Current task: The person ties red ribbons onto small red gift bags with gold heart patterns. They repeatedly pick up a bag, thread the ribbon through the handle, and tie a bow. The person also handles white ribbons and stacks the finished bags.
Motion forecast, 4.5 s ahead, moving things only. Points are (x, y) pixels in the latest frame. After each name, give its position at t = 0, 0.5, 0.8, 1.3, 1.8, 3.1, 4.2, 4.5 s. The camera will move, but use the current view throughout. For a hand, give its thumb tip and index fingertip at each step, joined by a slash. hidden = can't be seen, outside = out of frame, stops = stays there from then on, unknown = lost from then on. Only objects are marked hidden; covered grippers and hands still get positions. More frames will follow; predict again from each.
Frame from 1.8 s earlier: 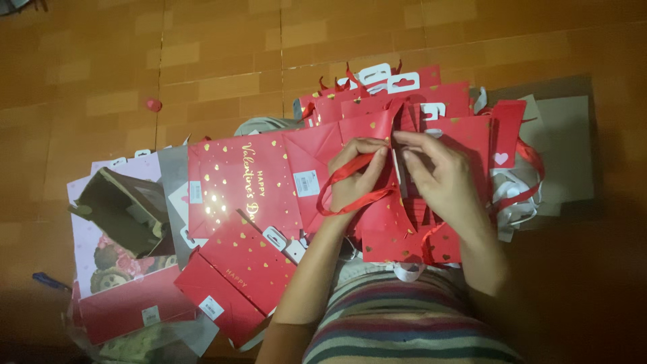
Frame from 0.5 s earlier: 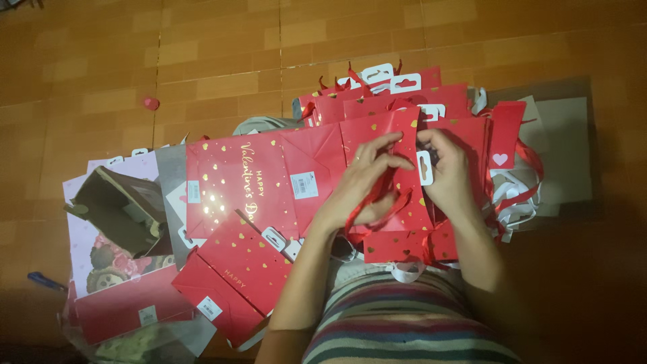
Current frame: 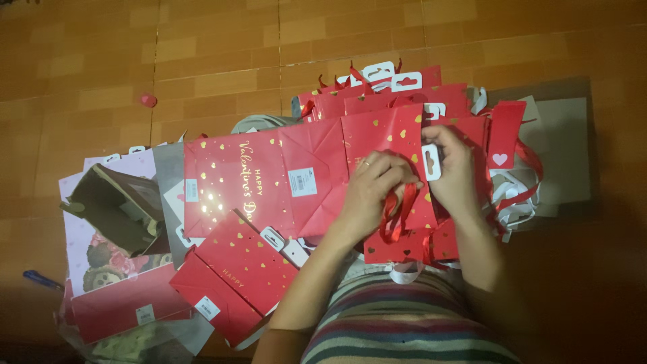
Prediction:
red gift bag with gold hearts: (352, 170) (352, 164) (352, 163) (350, 163) (350, 163) (345, 166) (414, 106) (380, 115)
red ribbon: (396, 210) (394, 210) (386, 207) (375, 204) (373, 204) (366, 201) (439, 226) (420, 230)
left hand: (410, 189)/(411, 178) (407, 184)/(405, 178) (403, 180)/(399, 177) (398, 176)/(390, 173) (397, 179)/(389, 175) (387, 174)/(376, 174) (403, 221)/(426, 195) (361, 205)/(367, 189)
right hand: (419, 152)/(419, 138) (423, 186)/(412, 167) (418, 188)/(408, 165) (409, 187)/(401, 169) (406, 188)/(406, 176) (411, 186)/(402, 176) (491, 150)/(487, 134) (459, 147)/(451, 138)

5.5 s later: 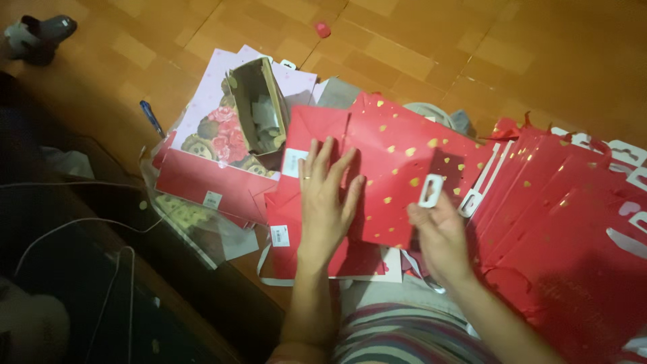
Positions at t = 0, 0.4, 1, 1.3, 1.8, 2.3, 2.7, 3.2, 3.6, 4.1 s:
red gift bag with gold hearts: (359, 177) (322, 209) (336, 243) (331, 241) (381, 170) (372, 176) (371, 133) (354, 156) (346, 157) (360, 178)
red gift bag with gold hearts: (293, 235) (293, 235) (264, 242) (280, 211) (310, 154) (299, 158) hidden hidden hidden hidden
red Happy Valentine's Day gift bag: (430, 152) (430, 152) (430, 152) (430, 152) (430, 152) (430, 152) (430, 152) (386, 215) (377, 222) (384, 223)
left hand: (360, 179)/(351, 151) (355, 195)/(336, 150) (337, 221)/(327, 192) (325, 221)/(315, 213) (402, 137)/(396, 119) (393, 125)/(385, 107) (366, 77)/(359, 61) (363, 102)/(368, 71) (347, 103)/(358, 87) (377, 129)/(374, 112)
right hand: (413, 209)/(412, 191) (368, 227)/(370, 202) (376, 233)/(387, 194) (378, 233)/(380, 197) (413, 208)/(459, 165) (399, 215)/(431, 170) (406, 211)/(435, 172) (405, 212)/(423, 172) (406, 230)/(404, 219) (400, 242)/(424, 202)

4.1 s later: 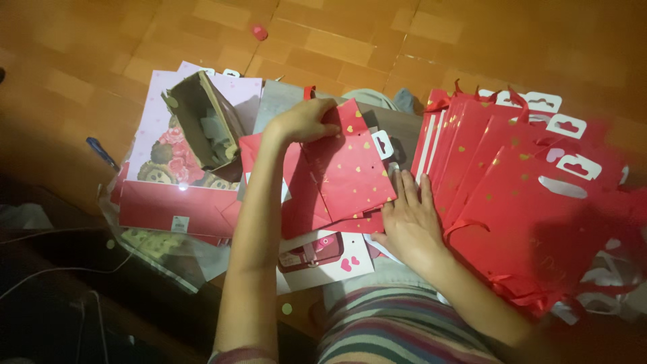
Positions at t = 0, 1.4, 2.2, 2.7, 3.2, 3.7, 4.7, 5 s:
red gift bag with gold hearts: (329, 182) (296, 130) (311, 180) (293, 195) (262, 176) (200, 220) hidden hidden
red Happy Valentine's Day gift bag: (354, 222) (353, 124) hidden hidden (308, 131) hidden hidden hidden
white and red gift bag with sardine tin print: hidden (348, 193) (348, 193) (338, 156) (319, 157) (280, 96) (302, 159) (297, 153)
left hand: (336, 132)/(332, 116) (269, 73)/(266, 61) (307, 126)/(307, 117) (270, 144)/(264, 130) (207, 152)/(204, 134) (211, 153)/(220, 129) (291, 149)/(283, 133) (293, 147)/(285, 131)
right hand: (374, 238)/(390, 196) (323, 252)/(318, 197) (347, 234)/(362, 230) (349, 211)/(352, 193) (347, 203)/(334, 168) (386, 149)/(383, 144) (380, 175)/(397, 144) (365, 171)/(389, 137)

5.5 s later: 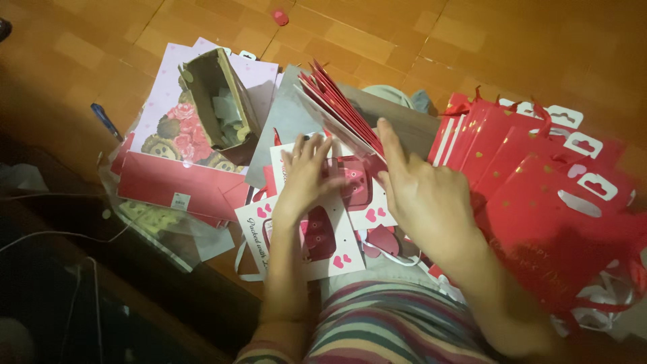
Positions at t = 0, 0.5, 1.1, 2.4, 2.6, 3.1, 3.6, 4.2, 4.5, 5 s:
white and red gift bag with sardine tin print: (339, 121) (333, 123) (395, 110) (346, 42) hidden hidden hidden hidden hidden hidden
white gift bag with sardine tin print: (301, 238) (307, 218) (311, 212) (361, 138) (379, 130) (395, 143) (434, 127) (446, 143) (346, 211) (335, 213)
white gift bag with sardine tin print: (339, 182) (339, 182) (355, 171) (372, 55) hidden hidden hidden hidden hidden hidden
red gift bag with gold hearts: hidden hidden (334, 209) (334, 209) (334, 209) (336, 199) (340, 186) (369, 143) (337, 143) (324, 146)
left hand: (343, 183)/(330, 141) (329, 181)/(326, 168) (312, 165)/(301, 154) (306, 86)/(285, 62) (301, 59)/(290, 26) (336, 145)/(326, 132) (315, 155)/(304, 147) (320, 95)/(312, 94) (302, 103)/(286, 98) (403, 140)/(396, 111)
right hand: (379, 176)/(387, 121) (382, 181)/(376, 123) (431, 159)/(454, 94) (407, 169)/(433, 126) (408, 155)/(433, 125) (436, 159)/(458, 139) (492, 139)/(506, 135) (435, 129)/(420, 114) (408, 135)/(399, 117) (468, 151)/(492, 105)

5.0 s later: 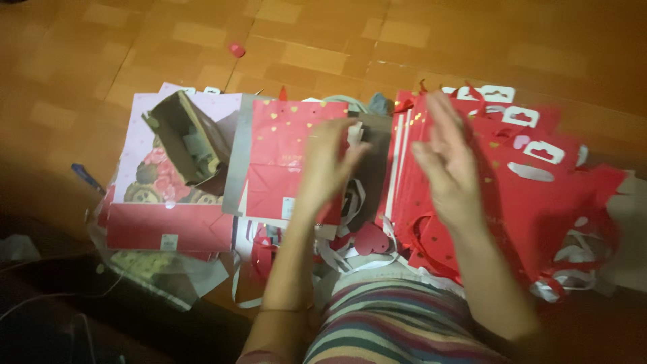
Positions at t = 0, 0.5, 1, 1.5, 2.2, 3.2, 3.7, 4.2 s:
red Happy Valentine's Day gift bag: (511, 212) (511, 212) (519, 213) (555, 219) (536, 214) (503, 214) (487, 216) (487, 225)
white ribbon: (531, 173) (531, 173) (531, 173) (531, 173) (501, 160) (495, 170) (487, 172) (480, 174)
left hand: (365, 145)/(353, 118) (492, 170)/(504, 144) (477, 153)/(486, 141) (475, 153)/(488, 138) (485, 163)/(486, 154) (488, 182)/(512, 158) (492, 175)/(488, 169) (487, 190)/(477, 186)
right hand: (419, 146)/(435, 100) (491, 164)/(515, 132) (543, 159)/(552, 137) (568, 172)/(579, 156) (509, 166)/(513, 149) (498, 171)/(501, 167) (516, 172)/(525, 162) (502, 180)/(516, 163)

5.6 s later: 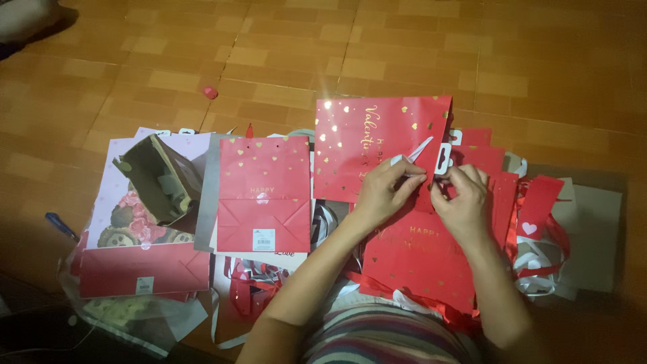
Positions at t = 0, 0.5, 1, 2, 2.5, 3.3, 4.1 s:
white ribbon: (414, 154) (414, 154) (415, 155) (418, 151) (424, 142) (414, 139) (405, 148)
left hand: (422, 179)/(420, 172) (419, 178)/(417, 174) (419, 179)/(416, 177) (425, 163)/(412, 140) (431, 146)/(429, 133) (428, 139)/(424, 133) (418, 146)/(415, 140)
right hand: (435, 184)/(442, 179) (432, 183)/(438, 180) (434, 181)/(436, 177) (443, 185)/(448, 179) (443, 178)/(449, 171) (438, 147)/(441, 136) (434, 144)/(440, 141)

